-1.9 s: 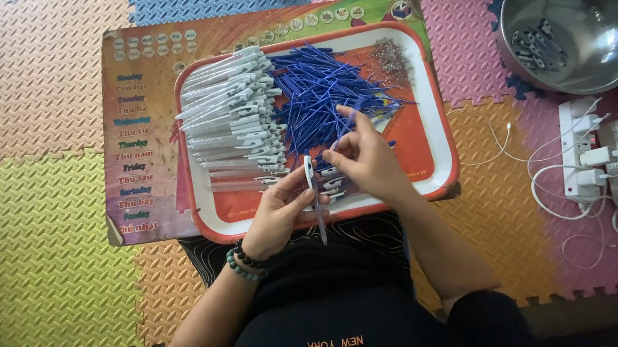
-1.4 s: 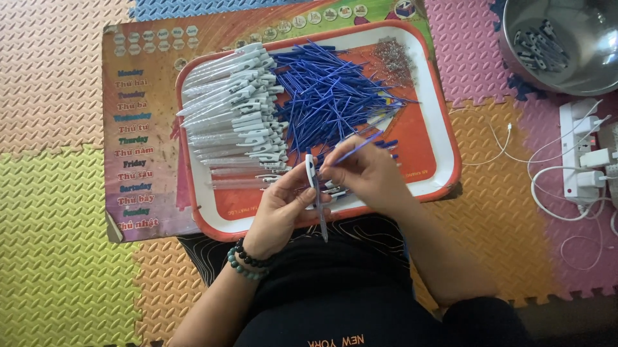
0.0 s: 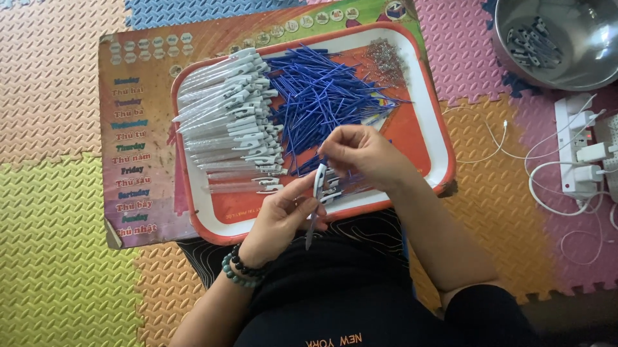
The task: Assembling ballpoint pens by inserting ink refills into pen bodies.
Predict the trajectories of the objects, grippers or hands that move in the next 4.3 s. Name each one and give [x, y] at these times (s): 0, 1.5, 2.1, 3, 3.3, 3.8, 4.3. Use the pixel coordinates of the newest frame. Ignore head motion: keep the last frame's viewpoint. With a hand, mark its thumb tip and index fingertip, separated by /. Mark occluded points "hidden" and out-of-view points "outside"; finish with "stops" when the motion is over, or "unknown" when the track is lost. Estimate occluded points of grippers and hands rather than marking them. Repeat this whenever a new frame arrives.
clear pen body with white clip: [315, 205] [307, 215] [299, 222] hidden hidden hidden hidden
blue ink refill: hidden hidden [319, 161] [413, 80] [426, 54] [437, 48] hidden
left hand: [314, 202]/[316, 171] [304, 195]/[312, 170] [295, 198]/[307, 178] [236, 163]/[242, 151] [242, 162]/[249, 151] [242, 171]/[251, 152] [265, 166]/[270, 154]
right hand: [323, 145]/[326, 153] [332, 147]/[318, 133] [321, 163]/[311, 168] [410, 79]/[414, 73] [417, 55]/[424, 52] [428, 56]/[431, 51] [371, 122]/[377, 117]

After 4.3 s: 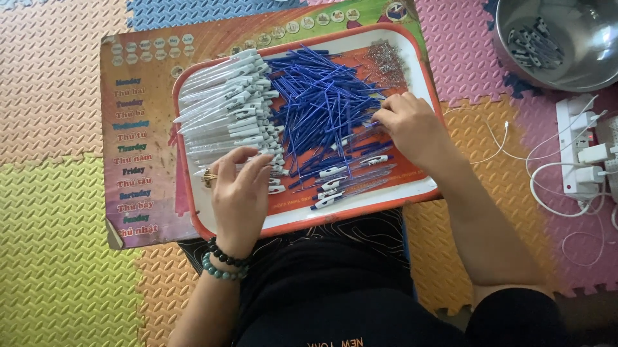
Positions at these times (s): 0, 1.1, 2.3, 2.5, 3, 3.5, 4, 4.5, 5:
clear pen body with white clip: [354, 168] [325, 180] [315, 199] [316, 199] [315, 200] [312, 197] [321, 210] [324, 220] [318, 215]
blue ink refill: hidden [363, 177] [358, 174] [358, 179] [354, 186] [347, 139] hidden hidden hidden
blue pen plunger: hidden hidden hidden hidden hidden hidden [325, 164] [339, 149] hidden
left hand: [267, 166]/[272, 155] [316, 188]/[316, 162] [315, 195]/[310, 165] [314, 195]/[310, 165] [314, 195]/[307, 162] [312, 192]/[306, 161] [321, 204]/[320, 174] [324, 213]/[327, 181] [316, 202]/[316, 167]
right hand: [373, 123]/[379, 119] [351, 190]/[343, 184] [319, 185]/[326, 182] [319, 185]/[325, 183] [316, 186]/[321, 184] [328, 169]/[342, 115] [318, 161]/[323, 166] [347, 125]/[334, 130] [341, 141]/[320, 135]

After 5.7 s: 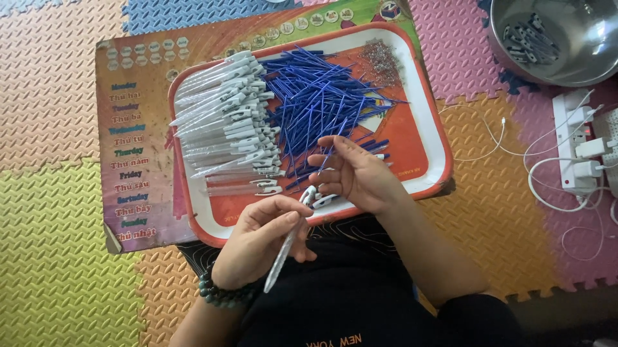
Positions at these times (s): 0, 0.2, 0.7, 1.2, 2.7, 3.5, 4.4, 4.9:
clear pen body with white clip: [288, 241] [282, 237] hidden hidden [226, 167] stops
clear pen body with white clip: hidden hidden [348, 169] [348, 169] [348, 169] [335, 161] [293, 185] [311, 198]
blue ink refill: [331, 150] [337, 144] [427, 48] [427, 47] hidden hidden hidden [343, 165]
left hand: [291, 215]/[307, 211] [286, 215]/[302, 204] [221, 155]/[229, 139] [223, 152]/[229, 133] [295, 179]/[303, 172] [269, 202]/[270, 190] [291, 181]/[279, 154] [306, 191]/[305, 159]
right hand: [343, 138]/[323, 141] [345, 137]/[332, 138] [412, 56]/[407, 58] [417, 51]/[414, 53] [357, 151]/[361, 153] [338, 165]/[339, 158] [307, 192]/[307, 188] [316, 186]/[320, 176]

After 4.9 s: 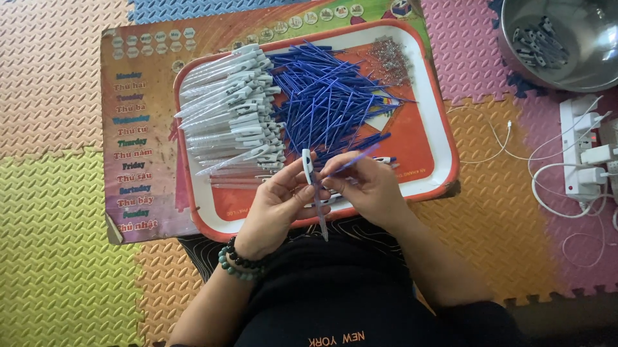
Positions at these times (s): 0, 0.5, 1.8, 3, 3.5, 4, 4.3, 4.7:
clear pen body with white clip: [316, 194] [318, 195] [325, 209] [316, 215] [293, 218] [279, 238] [229, 182] hidden
blue ink refill: [350, 162] [360, 170] hidden hidden hidden hidden hidden hidden
blue ink refill: hidden hidden hidden hidden [318, 173] [329, 167] [402, 111] [443, 59]
left hand: [311, 187]/[311, 155] [313, 189]/[311, 156] [324, 199]/[326, 169] [315, 198]/[322, 176] [294, 188]/[302, 187] [286, 202]/[295, 199] [223, 171]/[202, 143] [226, 162]/[240, 138]
right hand: [322, 182]/[327, 172] [321, 179]/[332, 175] [322, 155]/[326, 163] [336, 156]/[310, 153] [328, 165]/[306, 157] [341, 157]/[325, 155] [415, 105]/[404, 102] [432, 59]/[440, 53]

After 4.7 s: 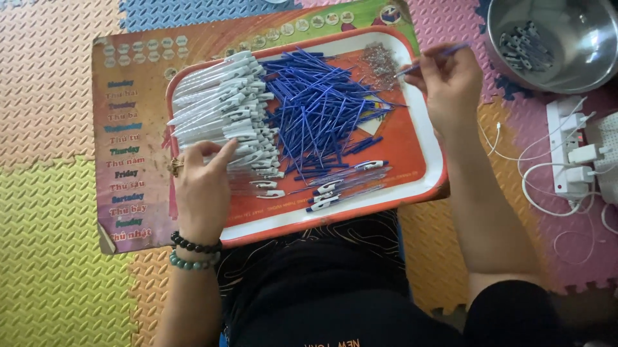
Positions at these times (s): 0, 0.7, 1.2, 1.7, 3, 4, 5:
clear pen body with white clip: [351, 171] [351, 171] [345, 169] [315, 203] [312, 193] [313, 192] [320, 205]
blue ink refill: [433, 59] [432, 58] hidden hidden [355, 172] [352, 180] hidden
left hand: [221, 164]/[235, 140] [229, 160]/[234, 143] [275, 169]/[281, 159] [319, 205]/[324, 175] [314, 191]/[310, 167] [316, 191]/[308, 167] [322, 203]/[321, 181]
right hand: [423, 59]/[430, 53] [419, 63]/[414, 48] [372, 166]/[374, 154] [329, 174]/[329, 172] [315, 178]/[323, 174] [315, 177]/[322, 178] [315, 150]/[319, 159]

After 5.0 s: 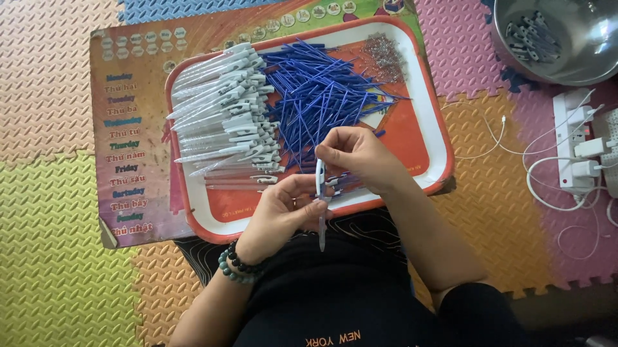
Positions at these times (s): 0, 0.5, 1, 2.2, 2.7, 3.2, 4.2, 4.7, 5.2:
clear pen body with white clip: [321, 204] [321, 208] [319, 207] [313, 210] [309, 225] [284, 221] hidden hidden hidden
blue ink refill: hidden hidden hidden hidden [335, 154] [326, 160] [408, 86] [424, 47] [344, 176]
left hand: [324, 203]/[322, 179] [321, 206]/[324, 182] [317, 204]/[321, 180] [314, 205]/[307, 161] [312, 213]/[317, 184] [289, 195]/[302, 180] [219, 145]/[222, 132] [226, 142]/[231, 126] [290, 169]/[294, 162]
right hand: [316, 148]/[320, 157] [331, 134]/[323, 139] [326, 144]/[319, 133] [324, 152]/[306, 156] [354, 127]/[342, 134] [339, 142]/[330, 148] [427, 58]/[412, 65] [434, 24]/[424, 31] [358, 179]/[364, 170]

